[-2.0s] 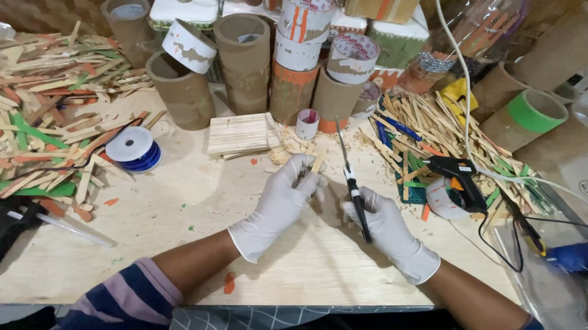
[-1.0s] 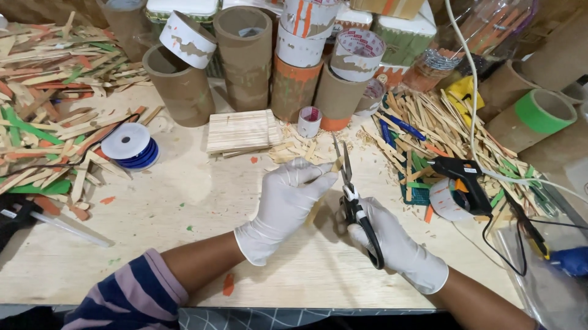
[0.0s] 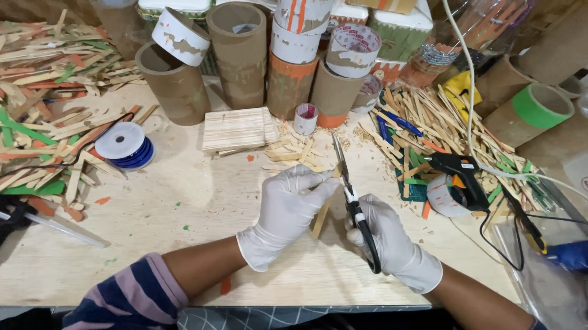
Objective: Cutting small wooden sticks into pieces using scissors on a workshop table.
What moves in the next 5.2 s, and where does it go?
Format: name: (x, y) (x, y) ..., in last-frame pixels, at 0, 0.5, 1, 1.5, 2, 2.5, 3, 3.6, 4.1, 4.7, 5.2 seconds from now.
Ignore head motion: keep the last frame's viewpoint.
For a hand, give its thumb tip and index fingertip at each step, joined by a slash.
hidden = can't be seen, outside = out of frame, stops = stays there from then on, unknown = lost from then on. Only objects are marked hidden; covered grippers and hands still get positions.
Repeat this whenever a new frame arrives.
black and white scissors: (350, 194) (368, 169) (408, 152) (361, 179) (351, 187) (347, 190) (346, 192) (350, 196) (359, 181) (356, 185) (346, 198)
pale wooden craft stick: (326, 202) (327, 173) (359, 188) (336, 213) (319, 182) (327, 192) (325, 197) (329, 205) (321, 191) (314, 160) (323, 200)
left hand: (337, 184)/(334, 181) (329, 173)/(333, 167) (337, 210)/(347, 208) (346, 200)/(343, 189) (334, 163)/(330, 157) (337, 178)/(333, 168) (337, 179)/(332, 168) (338, 183)/(334, 173) (335, 170)/(340, 170) (317, 161)/(328, 158) (336, 185)/(326, 172)
right hand: (349, 234)/(353, 233) (358, 194)/(347, 204) (367, 180)/(368, 185) (332, 215)/(341, 211) (338, 222)/(342, 216) (337, 233)/(333, 225) (332, 235)/(337, 228) (339, 237)/(349, 230) (345, 211)/(347, 220) (345, 221)/(342, 222) (343, 240)/(335, 227)

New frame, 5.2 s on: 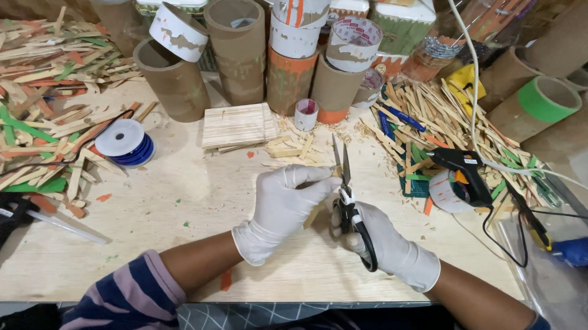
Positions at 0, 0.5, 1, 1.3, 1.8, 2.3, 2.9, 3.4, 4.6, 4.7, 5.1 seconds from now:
black and white scissors: (346, 194) (348, 197) (349, 196) (350, 196) (350, 196) (351, 193) (352, 185) (372, 177) (367, 174) (377, 170) (379, 163)
pale wooden craft stick: (322, 197) (329, 204) (328, 204) (329, 206) (328, 207) (331, 205) (322, 171) (320, 211) (318, 198) (324, 188) (323, 180)
left hand: (336, 182)/(326, 169) (339, 185)/(337, 182) (339, 183)/(340, 184) (340, 184)/(340, 184) (339, 187)/(336, 183) (341, 186)/(339, 184) (326, 167)/(334, 166) (325, 170)/(337, 192) (304, 157)/(329, 170) (293, 140)/(315, 144) (311, 168)/(311, 162)
right hand: (343, 237)/(335, 224) (355, 238)/(337, 230) (357, 241)/(341, 232) (357, 238)/(344, 234) (356, 241)/(346, 234) (347, 232)/(356, 236) (335, 218)/(341, 225) (329, 219)/(338, 203) (328, 220)/(337, 207) (338, 209)/(348, 199) (343, 194)/(352, 183)

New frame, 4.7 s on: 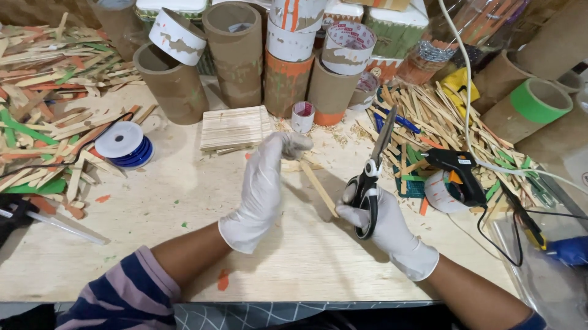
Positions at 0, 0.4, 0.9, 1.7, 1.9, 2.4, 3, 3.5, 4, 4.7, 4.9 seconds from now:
black and white scissors: (371, 171) (374, 163) (343, 181) (346, 180) (348, 181) (339, 190) (340, 190) (347, 183) (337, 189) (344, 190) (343, 189)
pale wooden craft stick: (319, 188) (319, 180) (311, 111) (343, 140) (352, 141) (338, 153) (339, 152) (353, 144) (331, 149) (343, 159) (338, 161)
left hand: (287, 140)/(309, 145) (307, 169)/(307, 163) (293, 120)/(284, 111) (277, 115)/(292, 115) (322, 164)/(314, 153) (324, 166)/(319, 158) (320, 165)/(313, 155) (283, 137)/(305, 140) (318, 162)/(319, 158) (328, 171)/(329, 157) (279, 119)/(310, 141)
right hand: (333, 209)/(344, 199) (338, 194)/(347, 184) (336, 216)/(326, 218) (331, 211)/(333, 219) (334, 212)/(333, 218) (329, 222)/(335, 224) (329, 220)/(335, 224) (340, 217)/(332, 218) (335, 228)/(341, 234) (341, 225)/(340, 223) (336, 225)/(341, 223)

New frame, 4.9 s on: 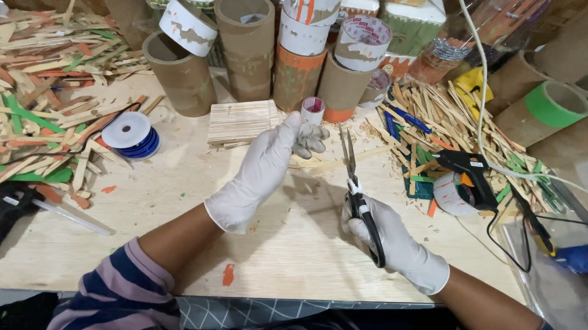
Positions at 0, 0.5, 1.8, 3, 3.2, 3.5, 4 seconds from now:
black and white scissors: (354, 187) (351, 187) (344, 188) (356, 174) stops
left hand: (294, 114)/(323, 137) (337, 173)/(338, 172) (332, 171)/(330, 174) (278, 127)/(274, 115) (293, 150)/(291, 137) (276, 118)/(273, 112) (268, 119)/(265, 116)
right hand: (346, 224)/(350, 222) (341, 223)/(352, 225) (346, 218)/(354, 230) (346, 204)/(367, 204) stops

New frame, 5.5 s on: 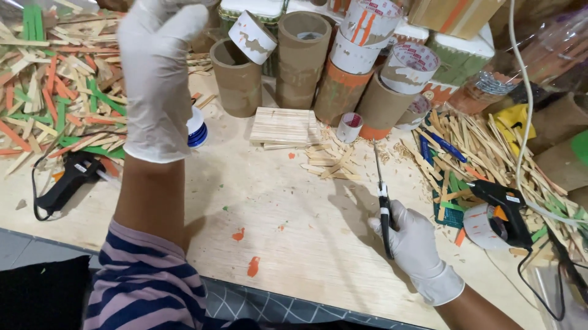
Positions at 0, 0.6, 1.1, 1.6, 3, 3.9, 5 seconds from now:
black and white scissors: (382, 191) (381, 191) (382, 191) (381, 193) (379, 193) (396, 186) (397, 184)
white patchy cardboard tape core: (253, 38) (253, 38) (257, 34) (219, 23) (254, 30) stops
short brown cardboard tube: (237, 80) (237, 80) (237, 80) (237, 80) (254, 75) stops
left hand: (213, 17)/outside (226, 47)/(230, 29) (278, 64)/outside (243, 37)/outside (265, 85)/(224, 54) (328, 165)/(334, 159) (342, 161)/(341, 153)
right hand: (371, 220)/(386, 219) (371, 220)/(388, 222) (372, 220)/(384, 218) (372, 222)/(383, 220) (369, 222)/(378, 221) (381, 209)/(395, 216) (381, 208)/(394, 215)

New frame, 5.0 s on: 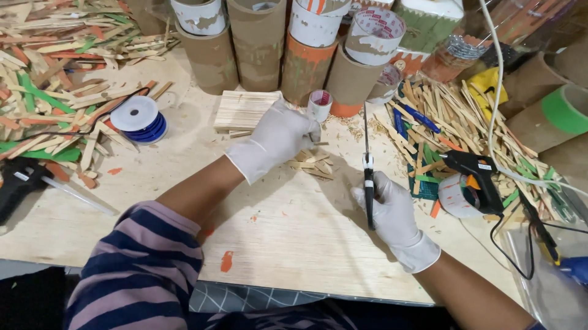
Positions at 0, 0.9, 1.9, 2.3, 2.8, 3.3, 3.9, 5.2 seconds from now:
black and white scissors: (367, 163) (369, 162) (371, 161) (371, 163) (357, 221) (377, 221) (371, 217) (374, 170)
orange-tan wooden stick: hidden hidden hidden hidden hidden hidden (430, 113) (356, 137)
left hand: (311, 143)/(308, 135) (288, 125)/(285, 126) (285, 152)/(287, 138) (295, 159)/(288, 143) (383, 172)/(387, 165) (428, 170)/(420, 162) (426, 138)/(419, 132) (352, 149)/(352, 146)
right hand: (353, 189)/(366, 195) (356, 188)/(367, 194) (359, 187)/(368, 191) (355, 189)/(366, 192) (339, 242)/(359, 222) (352, 245)/(364, 221) (348, 240)/(369, 225) (353, 200)/(360, 192)

